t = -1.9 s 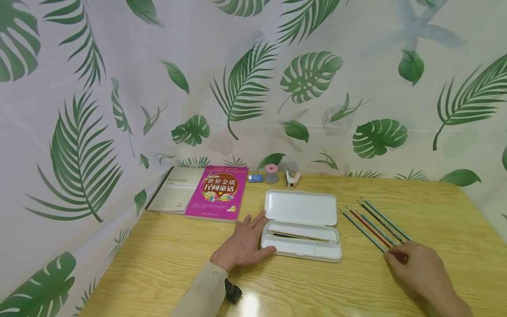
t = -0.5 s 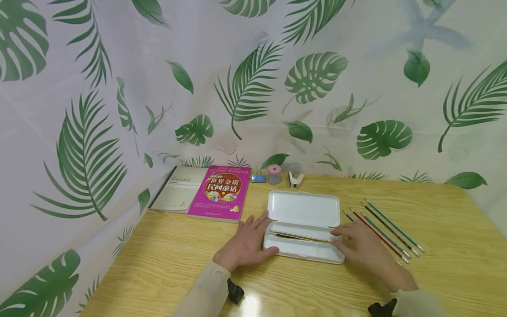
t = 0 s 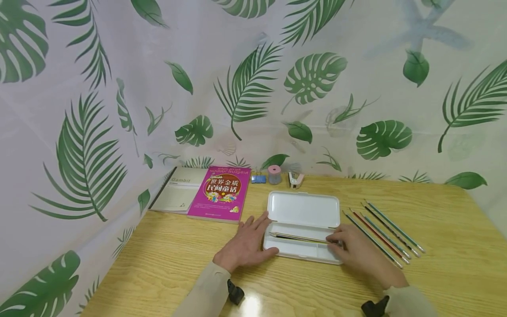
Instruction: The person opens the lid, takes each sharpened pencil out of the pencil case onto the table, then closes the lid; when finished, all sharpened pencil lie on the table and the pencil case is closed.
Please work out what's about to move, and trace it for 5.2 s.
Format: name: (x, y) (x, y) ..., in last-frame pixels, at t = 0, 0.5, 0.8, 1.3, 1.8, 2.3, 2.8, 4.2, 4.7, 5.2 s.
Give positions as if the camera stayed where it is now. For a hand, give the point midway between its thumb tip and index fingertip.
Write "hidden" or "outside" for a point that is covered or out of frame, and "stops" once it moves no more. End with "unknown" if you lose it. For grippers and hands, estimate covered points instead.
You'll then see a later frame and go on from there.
yellow pencil: (306, 239) (306, 239) (306, 237) (309, 238) (345, 221) (372, 238) stops
right hand: (329, 235) (329, 237) (330, 237) (342, 240) (369, 235) (387, 241) (383, 250) (346, 236) (329, 236) (328, 238)

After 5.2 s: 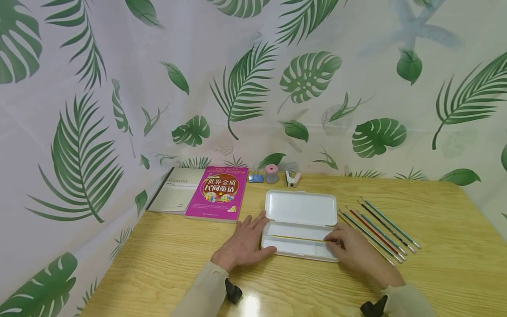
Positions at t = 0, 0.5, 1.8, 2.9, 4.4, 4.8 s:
yellow pencil: (304, 239) (306, 236) (365, 234) (364, 238) stops
right hand: (326, 236) (327, 236) (382, 236) (376, 251) (326, 232) (327, 237)

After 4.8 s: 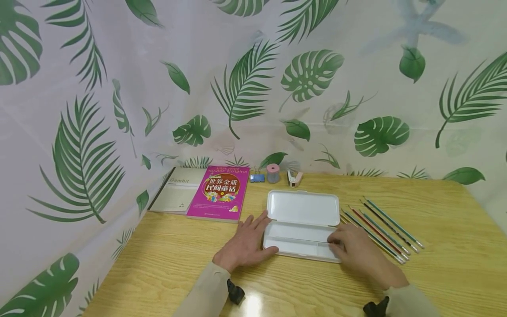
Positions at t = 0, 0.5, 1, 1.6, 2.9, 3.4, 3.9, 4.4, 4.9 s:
black pencil: hidden (308, 240) (309, 241) (323, 230) (368, 241) (366, 247) (365, 247) (358, 245) (358, 245)
right hand: (330, 237) (332, 237) (331, 236) (352, 233) (380, 248) (378, 256) (378, 256) (376, 249) (362, 227)

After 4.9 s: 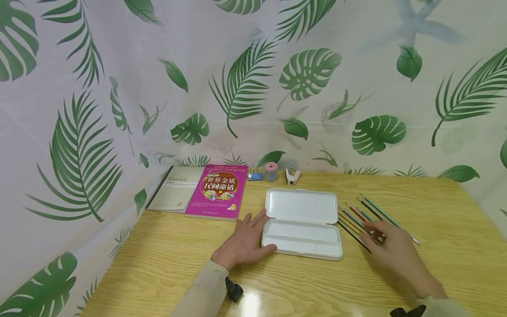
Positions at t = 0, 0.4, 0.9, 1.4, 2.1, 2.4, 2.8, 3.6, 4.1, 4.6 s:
white plastic pencil case: (303, 225) (303, 225) (303, 225) (302, 223) (303, 226) (302, 231) (302, 237) stops
right hand: (359, 224) (346, 206) (339, 193) (335, 193) (340, 197) (341, 204) (338, 219) (331, 238) (331, 234) unknown

